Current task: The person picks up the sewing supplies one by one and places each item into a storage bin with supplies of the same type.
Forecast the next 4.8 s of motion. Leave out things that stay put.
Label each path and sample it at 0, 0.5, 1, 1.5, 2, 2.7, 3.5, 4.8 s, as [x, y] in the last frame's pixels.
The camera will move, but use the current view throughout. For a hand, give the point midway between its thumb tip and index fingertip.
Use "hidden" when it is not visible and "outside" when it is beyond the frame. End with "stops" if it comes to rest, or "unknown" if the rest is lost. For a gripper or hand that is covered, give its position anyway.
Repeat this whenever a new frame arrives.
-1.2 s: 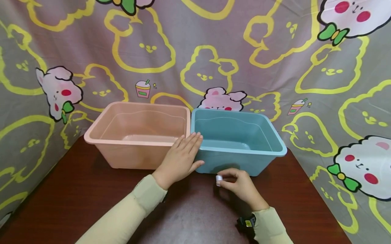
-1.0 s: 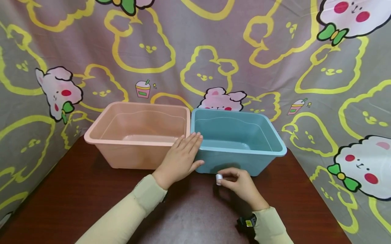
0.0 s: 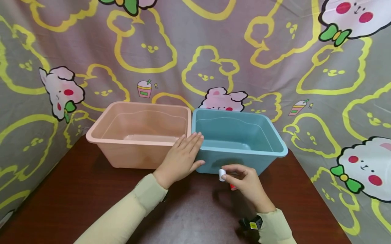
white thread spool: [222, 175] [225, 162] [229, 147] [229, 134] [226, 131] [221, 139] hidden hidden
right hand: [222, 173] [225, 159] [230, 145] [230, 131] [226, 128] [222, 135] [222, 136] [236, 153]

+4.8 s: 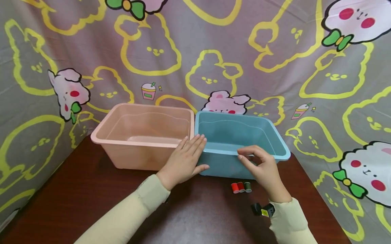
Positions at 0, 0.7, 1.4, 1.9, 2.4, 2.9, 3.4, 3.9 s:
right hand: [239, 155] [240, 172] [238, 177] [235, 182] [232, 185] stops

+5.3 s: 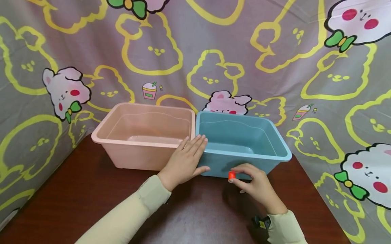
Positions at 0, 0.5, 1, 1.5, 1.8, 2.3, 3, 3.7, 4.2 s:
orange thread spool: [232, 176] [232, 168] [229, 163] [225, 152] [224, 145] [223, 140] [220, 137] hidden hidden
right hand: [231, 178] [231, 170] [229, 165] [226, 153] [225, 145] [224, 139] [219, 137] [220, 136] [224, 136]

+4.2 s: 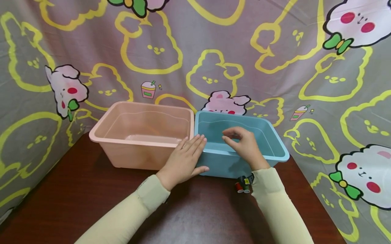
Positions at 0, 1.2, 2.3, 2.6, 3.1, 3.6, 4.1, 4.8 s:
right hand: [223, 136] [229, 157] [241, 172] [239, 175] [238, 182] [238, 185] stops

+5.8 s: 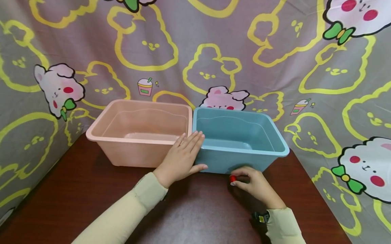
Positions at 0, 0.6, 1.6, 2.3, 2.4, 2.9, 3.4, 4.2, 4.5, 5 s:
dark red thread spool: [233, 180] [232, 174] [232, 167] [233, 154] [233, 151] [234, 140] [231, 135] [225, 146] hidden hidden
right hand: [231, 180] [233, 173] [236, 167] [236, 155] [237, 152] [237, 140] [233, 135] [228, 138] stops

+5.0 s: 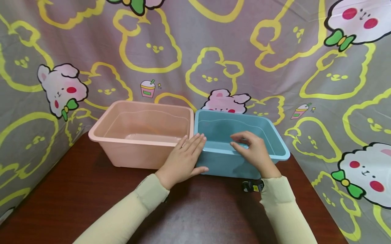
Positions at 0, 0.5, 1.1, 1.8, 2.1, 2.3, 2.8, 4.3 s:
right hand: [231, 141] [236, 145] [241, 157] [242, 168] [242, 173] [240, 177] [243, 183] [239, 185]

